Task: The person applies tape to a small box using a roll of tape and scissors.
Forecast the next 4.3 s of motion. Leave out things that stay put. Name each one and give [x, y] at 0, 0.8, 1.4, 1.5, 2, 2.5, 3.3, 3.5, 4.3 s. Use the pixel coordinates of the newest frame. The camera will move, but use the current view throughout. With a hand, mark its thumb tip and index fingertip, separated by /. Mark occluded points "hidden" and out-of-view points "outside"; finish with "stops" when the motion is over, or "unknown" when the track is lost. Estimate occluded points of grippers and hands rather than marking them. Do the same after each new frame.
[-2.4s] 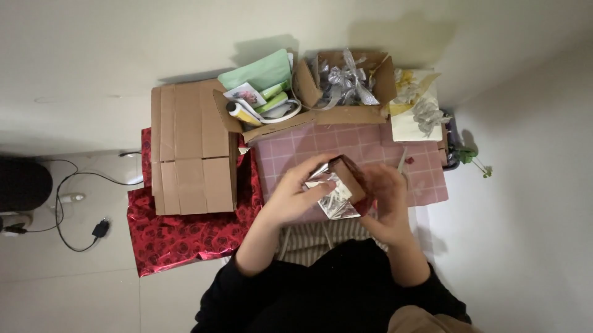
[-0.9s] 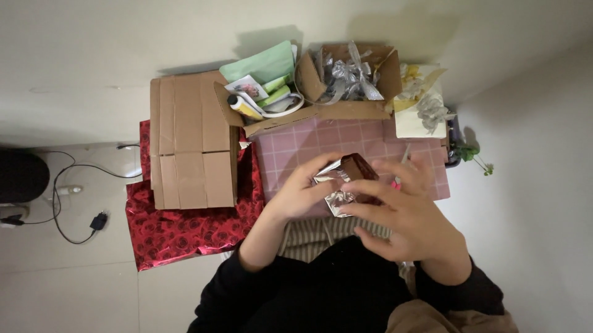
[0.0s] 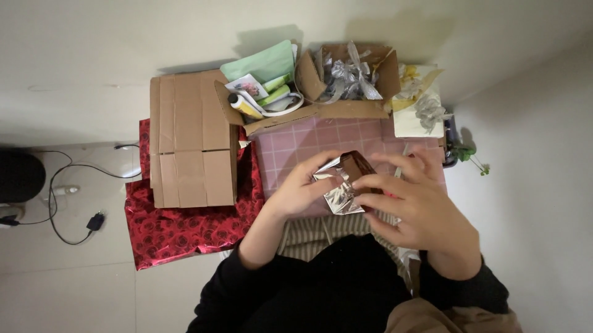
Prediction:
left hand: [339, 180]/[348, 157] [347, 185]/[352, 159] [344, 182]/[341, 150] [339, 175]/[333, 149] [336, 172]/[334, 159] [353, 205]/[338, 159] [341, 193]/[334, 160] [341, 186]/[334, 159] [345, 174]/[339, 159]
right hand: [364, 211]/[357, 204] [353, 190]/[357, 191] [349, 187]/[364, 166] [360, 193]/[378, 148] [339, 203]/[366, 148] [344, 189]/[368, 154] [347, 175]/[353, 155] [347, 173]/[351, 156] [363, 214]/[354, 208]

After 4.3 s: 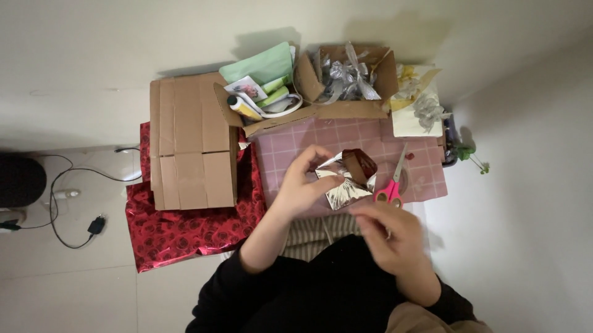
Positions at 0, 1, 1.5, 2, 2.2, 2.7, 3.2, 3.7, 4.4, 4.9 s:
left hand: [341, 178]/[335, 163] [339, 176]/[333, 165] [339, 176]/[330, 163] [337, 180]/[328, 165] [337, 183]/[330, 162] [338, 182]/[330, 164] [339, 184]/[330, 165] [339, 182]/[330, 163] [346, 186]/[340, 150] [347, 187]/[345, 158]
right hand: [359, 218]/[350, 212] [343, 220]/[341, 188] [342, 223]/[335, 194] [355, 222]/[353, 210] [347, 204]/[379, 158] [359, 178]/[354, 151] [346, 200]/[372, 144] [338, 186]/[340, 172] [355, 175]/[354, 193] [348, 181]/[345, 178]

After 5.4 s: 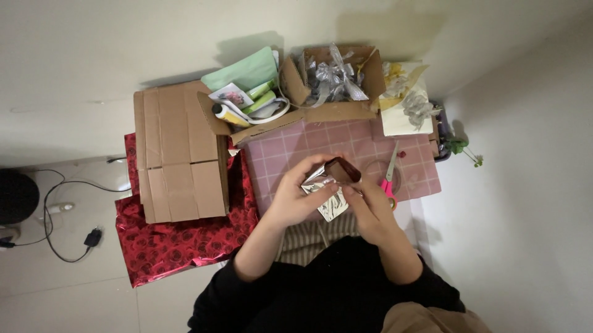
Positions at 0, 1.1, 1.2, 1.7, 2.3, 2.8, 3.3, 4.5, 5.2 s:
left hand: [340, 185]/[333, 152] [341, 184]/[337, 153] [342, 184]/[337, 154] [340, 180]/[335, 153] [335, 181]/[328, 155] [336, 181]/[330, 154] [336, 179]/[332, 154] [335, 177]/[342, 147] [329, 173]/[322, 138]
right hand: [349, 190]/[338, 183] [372, 181]/[380, 139] [344, 201]/[348, 165] [349, 184]/[350, 182] [346, 175]/[345, 192] [328, 205]/[344, 159] [350, 181]/[356, 155] [326, 213]/[360, 162] [327, 216]/[364, 163]

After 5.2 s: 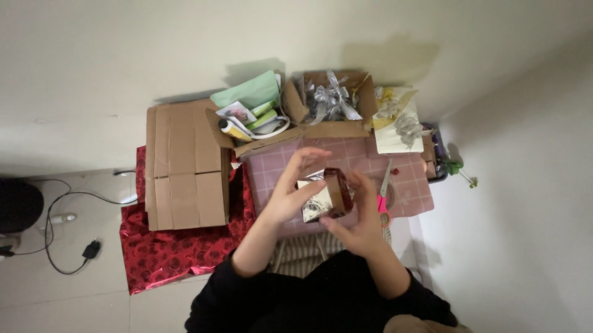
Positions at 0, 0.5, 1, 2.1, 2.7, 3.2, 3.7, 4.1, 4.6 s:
small box wrapped in silver foil: [324, 194] [323, 190] [319, 187] [315, 181] stops
roll of clear tape: [379, 194] [379, 194] [379, 194] [384, 178] [370, 192] [396, 201] [403, 198] stops
pink-handled scissors: [383, 195] [383, 195] [383, 195] [394, 189] [400, 183] [411, 178] stops
left hand: [325, 182]/[320, 149] [323, 204]/[304, 173] [308, 192]/[294, 168] [384, 201]/[384, 168] [371, 217]/[371, 177] [389, 223]/[400, 190] [409, 228]/[404, 181] [401, 224]/[406, 179] [399, 226]/[407, 178]
right hand: [323, 222]/[358, 173] [328, 205]/[359, 171] [330, 204]/[355, 166] [404, 208]/[401, 201] [405, 203]/[403, 197] [418, 199]/[406, 192] [411, 220]/[405, 217] [406, 214]/[403, 215] [412, 207]/[415, 201]

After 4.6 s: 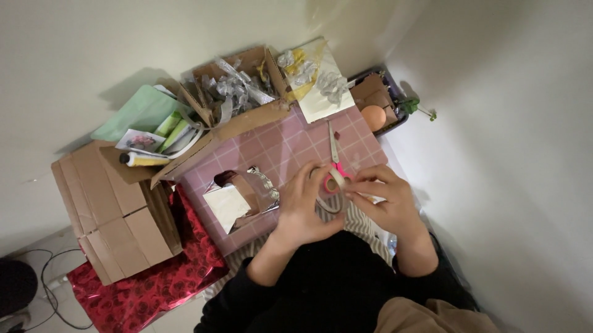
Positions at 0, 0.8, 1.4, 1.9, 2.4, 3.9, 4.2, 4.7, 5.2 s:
roll of clear tape: [332, 190] [348, 240] [332, 228] [328, 225] [324, 223] [317, 193] [318, 194] [318, 192] [321, 178]
pink-handled scissors: [336, 164] [336, 164] [336, 164] [336, 164] [336, 164] [369, 198] [358, 197] [347, 194] [349, 168]
left hand: [343, 215]/[331, 167] [344, 271]/[366, 202] [354, 247]/[357, 182] [352, 242]/[354, 175] [349, 237]/[354, 181] [340, 209]/[321, 154] [341, 208]/[324, 157] [340, 210]/[319, 158] [325, 168]/[295, 142]
right hand: [346, 194]/[346, 188] [369, 164]/[365, 170] [360, 170]/[357, 171] [355, 170]/[348, 159] [359, 170]/[354, 157] [382, 222]/[374, 192] [369, 217]/[359, 190] [362, 206]/[347, 184] [350, 184]/[354, 171]

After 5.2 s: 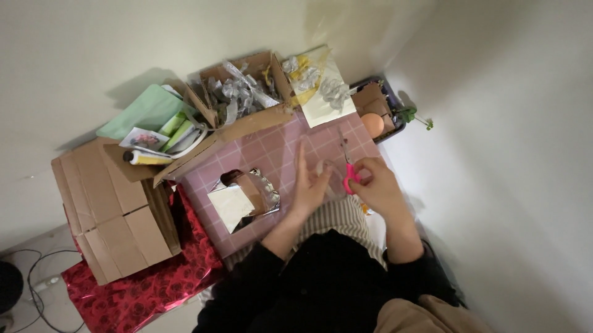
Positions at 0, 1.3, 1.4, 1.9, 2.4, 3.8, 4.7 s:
small box wrapped in silver foil: [242, 200] [242, 200] [242, 200] [242, 200] [242, 200] [242, 200] [251, 175]
pink-handled scissors: [349, 166] [327, 158] [327, 158] [327, 158] [327, 158] [327, 158] hidden
cut strip of clear tape: [303, 145] [333, 192] [329, 192] [315, 204] [298, 223] [316, 168] hidden
left hand: [326, 167]/[297, 141] [329, 206]/[333, 191] [322, 209]/[328, 192] [306, 225]/[313, 207] [290, 233]/[292, 227] [259, 204]/[220, 168] [266, 189]/[251, 179]
right hand: [349, 184]/[353, 170] [334, 199]/[337, 183] [331, 200]/[331, 185] [317, 205]/[315, 200] [306, 222]/[311, 218] [319, 191]/[337, 152] [271, 169]/[316, 112]

